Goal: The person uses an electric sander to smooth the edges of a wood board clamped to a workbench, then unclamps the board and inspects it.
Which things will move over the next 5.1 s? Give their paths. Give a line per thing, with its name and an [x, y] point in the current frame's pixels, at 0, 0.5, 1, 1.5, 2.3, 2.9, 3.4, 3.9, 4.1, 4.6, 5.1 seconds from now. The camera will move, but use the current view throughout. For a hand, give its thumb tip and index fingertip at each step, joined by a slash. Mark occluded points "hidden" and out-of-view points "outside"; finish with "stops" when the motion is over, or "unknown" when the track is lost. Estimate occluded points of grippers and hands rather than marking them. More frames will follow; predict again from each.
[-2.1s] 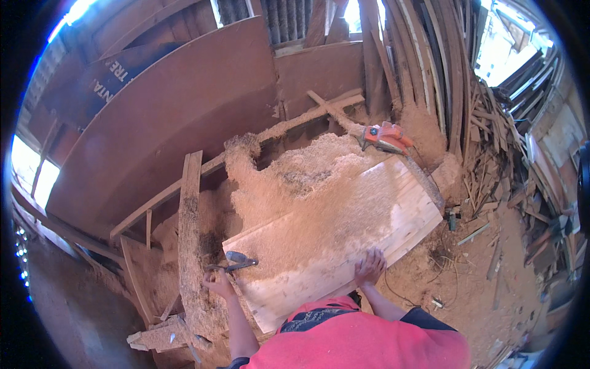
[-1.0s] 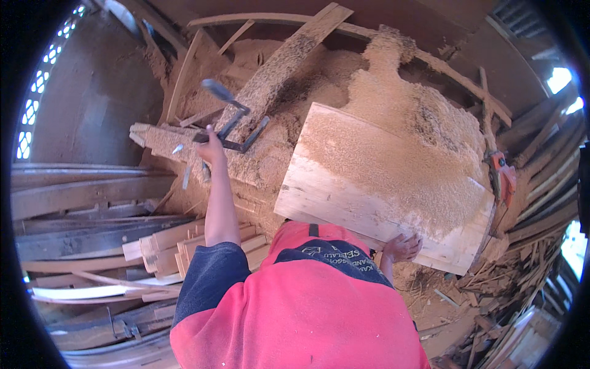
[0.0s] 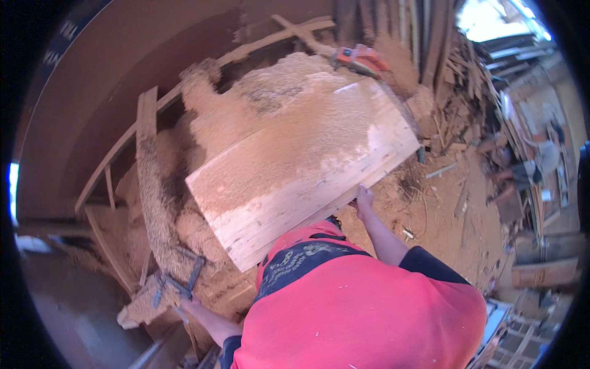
wide pale wooden board: [304, 171] [298, 159] [288, 131] [251, 93] [266, 119] [299, 143] [337, 189] [327, 230] [309, 220] [287, 201] [276, 203]
left hand: [177, 296]/[179, 292] [204, 243]/[204, 240] [143, 258]/[155, 237] [212, 249]/[225, 239] [196, 227]/[207, 210] [212, 200]/[213, 194] [289, 297]/[273, 288] [339, 342]/[327, 335] [339, 318]/[327, 306] [341, 226]/[348, 213] [318, 285]/[314, 288]
right hand: [360, 183]/[355, 186] [352, 181]/[348, 189] [350, 103]/[350, 125] [296, 17]/[296, 37] [337, 68]/[336, 89] [373, 125]/[359, 132] [416, 155]/[409, 148] [377, 168]/[370, 166] [323, 134]/[318, 131] [344, 179]/[337, 171] [321, 193]/[318, 190]

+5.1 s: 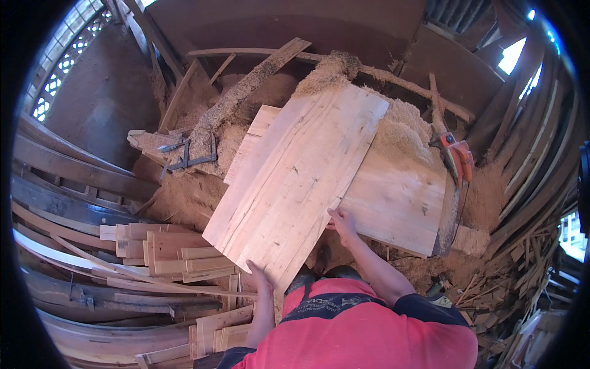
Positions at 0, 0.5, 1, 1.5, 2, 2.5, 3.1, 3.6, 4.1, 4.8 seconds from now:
wide pale wooden board: [295, 180] [277, 142] [284, 158] [281, 149] [287, 141] [291, 140] [306, 142] [324, 150] [314, 143] [297, 133]
metal F-clamp: [189, 154] [189, 154] [189, 154] [189, 154] [189, 154] [189, 154] [189, 154] [189, 154] [193, 159] [197, 106]
left hand: [248, 259]/[247, 261] [254, 214]/[257, 220] [268, 239]/[269, 244] [271, 217]/[276, 224] [224, 178]/[224, 178] [221, 175]/[225, 177] [235, 184]/[236, 188] [231, 173]/[231, 175] [185, 165]/[198, 167] [193, 113]/[191, 115]
right hand: [328, 209]/[331, 209] [309, 187]/[312, 180] [341, 234]/[338, 233] [295, 228]/[297, 231] [300, 231]/[303, 230] [306, 222]/[304, 223] [328, 233]/[328, 233] [331, 231]/[340, 234] [302, 207]/[312, 204] [220, 108]/[231, 97]

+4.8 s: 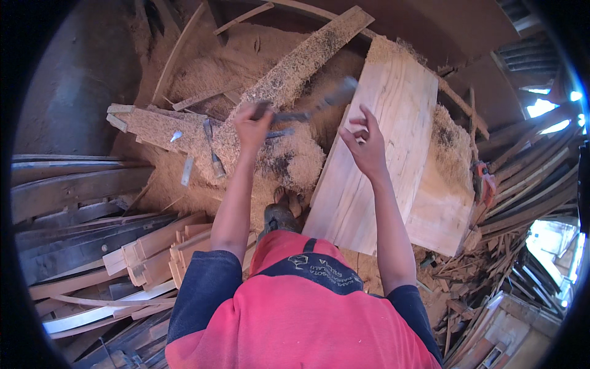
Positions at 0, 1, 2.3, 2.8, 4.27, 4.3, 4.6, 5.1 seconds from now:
metal F-clamp: [300, 113] [358, 136] [364, 139] [359, 137] [364, 138] [368, 142] [352, 126] [351, 131]
left hand: [269, 109]/[263, 112] [345, 123]/[333, 121] [354, 120]/[340, 114] [353, 116]/[338, 111] [378, 130]/[371, 130] [376, 128]/[369, 127] [367, 106]/[357, 113] [348, 110]/[344, 114]
right hand: [344, 129]/[355, 113] [371, 144]/[382, 137] [375, 145]/[387, 138] [374, 139]/[387, 136] [378, 275]/[380, 275] [377, 278]/[379, 278] [391, 290]/[393, 289] [405, 282]/[405, 281]

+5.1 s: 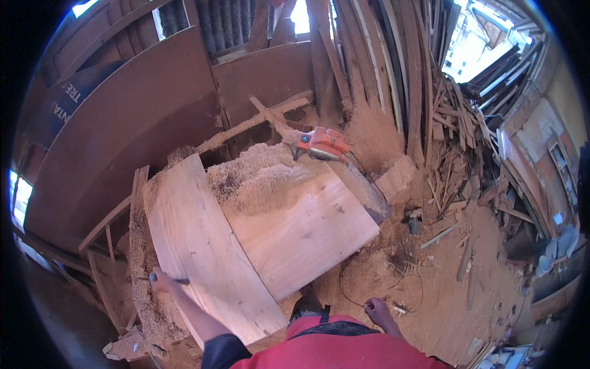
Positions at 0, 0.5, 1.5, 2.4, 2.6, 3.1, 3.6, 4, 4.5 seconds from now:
metal F-clamp: [164, 280] [155, 280] [161, 293] [170, 280] stops
orange electric planer/sander: [323, 144] [323, 144] [318, 143] [392, 165] [409, 205] [316, 322] [282, 350] [295, 320] [286, 324]
left hand: [153, 270]/[156, 272] [156, 272]/[160, 281] [151, 294]/[155, 298] [216, 294]/[202, 301] [276, 300]/[263, 301] [338, 325]/[328, 311] [295, 354]/[281, 347] [287, 338]/[276, 346] [274, 339]/[267, 346]
right hand: [365, 304]/[367, 301] [359, 233]/[360, 230] [332, 153]/[331, 140] [399, 163]/[404, 158] [415, 195]/[418, 198] [332, 306]/[335, 310] [303, 349]/[280, 342] [317, 319]/[302, 313] [305, 326]/[299, 318]

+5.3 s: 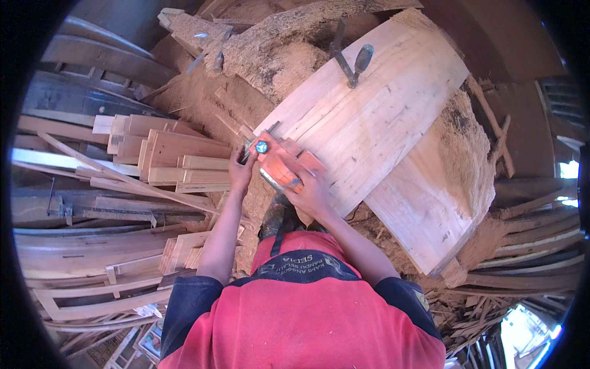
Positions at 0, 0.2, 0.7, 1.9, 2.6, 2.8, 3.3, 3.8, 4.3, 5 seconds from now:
orange electric planer/sander: [284, 163] [269, 151] [246, 132] [292, 174] [311, 192] [338, 221] [292, 177] [249, 133] [336, 218] [284, 168]
left hand: [255, 152]/[243, 146] [241, 138]/[235, 135] [222, 124]/[217, 120] [266, 166]/[251, 156] [280, 184]/[267, 173] [313, 214]/[295, 200] [263, 168]/[249, 159] [220, 124]/[213, 124] [307, 209]/[289, 195] [257, 160]/[244, 153]
right hand: [286, 185]/[290, 164] [271, 172]/[273, 147] [246, 150]/[250, 131] [298, 198]/[302, 175] [316, 219]/[320, 195] [345, 247]/[352, 236] [295, 202]/[304, 194] [246, 153]/[253, 140] [343, 244]/[349, 230] [289, 195]/[292, 177]

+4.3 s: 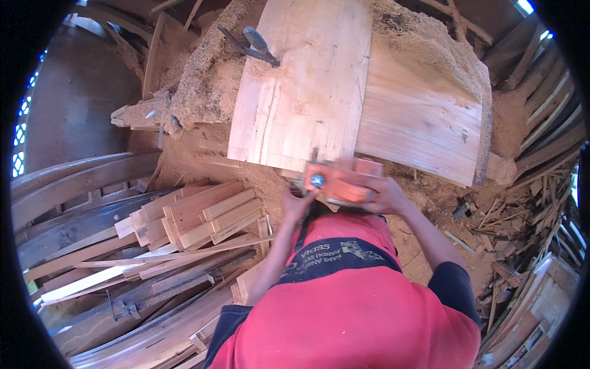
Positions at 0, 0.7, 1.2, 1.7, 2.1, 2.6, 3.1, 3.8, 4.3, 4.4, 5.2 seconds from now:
orange electric planer/sander: [342, 184] [270, 170] [234, 161] [351, 184] [296, 172] [227, 163] [321, 178] [288, 174] [230, 162] [240, 164] [310, 177]
left hand: [314, 192]/[294, 189] [248, 178]/[238, 179] [212, 170]/[207, 174] [326, 193]/[305, 191] [274, 184]/[259, 183] [203, 173]/[199, 175] [294, 188]/[280, 188] [263, 183]/[250, 185] [207, 171]/[205, 175] [215, 174]/[214, 176] [286, 186]/[274, 189]
right hand: [357, 203]/[355, 188] [280, 189]/[276, 173] [237, 180]/[230, 160] [369, 206]/[364, 186] [307, 195]/[304, 175] [221, 179]/[217, 161] [338, 203]/[335, 183] [297, 193]/[303, 181] [230, 179]/[224, 162] [240, 182]/[233, 165] [327, 201]/[332, 187]

